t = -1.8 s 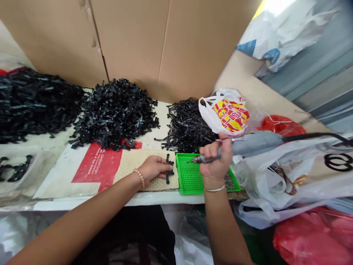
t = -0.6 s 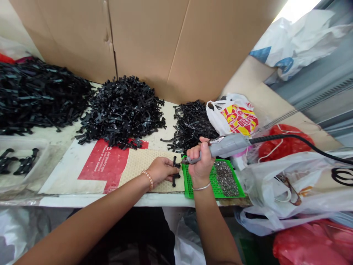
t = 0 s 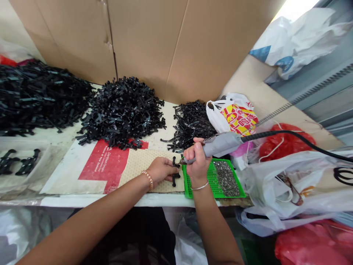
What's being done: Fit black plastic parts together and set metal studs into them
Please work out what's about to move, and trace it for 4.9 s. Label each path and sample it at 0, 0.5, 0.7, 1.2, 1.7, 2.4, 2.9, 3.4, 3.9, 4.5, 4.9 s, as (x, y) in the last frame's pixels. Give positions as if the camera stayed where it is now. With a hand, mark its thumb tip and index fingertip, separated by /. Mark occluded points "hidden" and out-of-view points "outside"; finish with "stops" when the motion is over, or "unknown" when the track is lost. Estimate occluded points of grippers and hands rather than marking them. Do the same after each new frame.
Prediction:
grey corded electric screwdriver: (214, 146) (211, 143) (212, 144) (218, 147) (214, 146) (205, 142) (216, 139) (224, 145) (220, 142) (211, 141) (208, 141)
right hand: (197, 143)/(195, 141) (194, 140)/(192, 140) (197, 141)/(195, 141) (202, 141)/(199, 141) (198, 142)/(196, 141) (187, 142)/(186, 143) (208, 146)/(201, 131) (239, 151)/(219, 132) (199, 140)/(201, 135) (192, 139)/(190, 137) (189, 141)/(189, 139)

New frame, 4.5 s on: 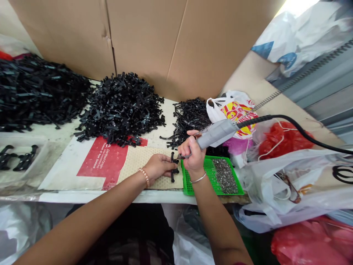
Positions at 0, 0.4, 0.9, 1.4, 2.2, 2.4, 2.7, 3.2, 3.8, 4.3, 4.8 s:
grey corded electric screwdriver: (210, 138) (208, 138) (206, 138) (262, 172) (249, 168) (248, 168) (250, 168) (250, 167) (247, 167) (231, 157) (220, 152)
left hand: (182, 167)/(177, 166) (183, 167)/(176, 166) (182, 166)/(176, 165) (176, 164)/(174, 164) (176, 164)/(175, 164) (175, 164)/(174, 164) (176, 164)/(174, 164) (177, 164)/(174, 164) stops
right hand: (191, 136)/(190, 134) (189, 137)/(188, 136) (190, 144)/(187, 141) (247, 165)/(242, 163) (236, 163)/(233, 160) (235, 162)/(233, 160) (236, 163)/(234, 160) (235, 162)/(233, 159) (233, 162)/(231, 162) (221, 151)/(213, 148) (206, 147)/(202, 145)

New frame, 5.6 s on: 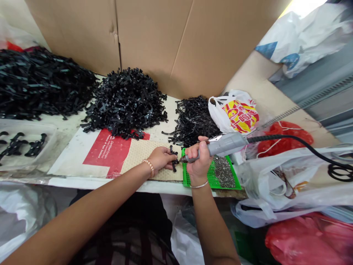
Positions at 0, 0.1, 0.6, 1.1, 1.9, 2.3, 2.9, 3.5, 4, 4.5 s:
grey corded electric screwdriver: (217, 147) (216, 147) (207, 143) (263, 164) (247, 152) (207, 130) (207, 130) (213, 134) (249, 158) (249, 161)
right hand: (203, 141)/(200, 140) (201, 142)/(199, 140) (189, 143)/(187, 141) (246, 156)/(243, 157) (236, 156)/(236, 150) (217, 171)/(212, 167) (223, 180)/(218, 172) (204, 132)/(203, 121) (233, 155)/(235, 146) (239, 154)/(233, 154)

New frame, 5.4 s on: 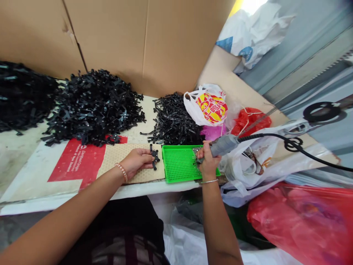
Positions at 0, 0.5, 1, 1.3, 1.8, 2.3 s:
grey corded electric screwdriver: (219, 147) (194, 132) (192, 133) stops
right hand: (206, 143)/(205, 144) (179, 128)/(175, 128) (173, 128)/(171, 129) stops

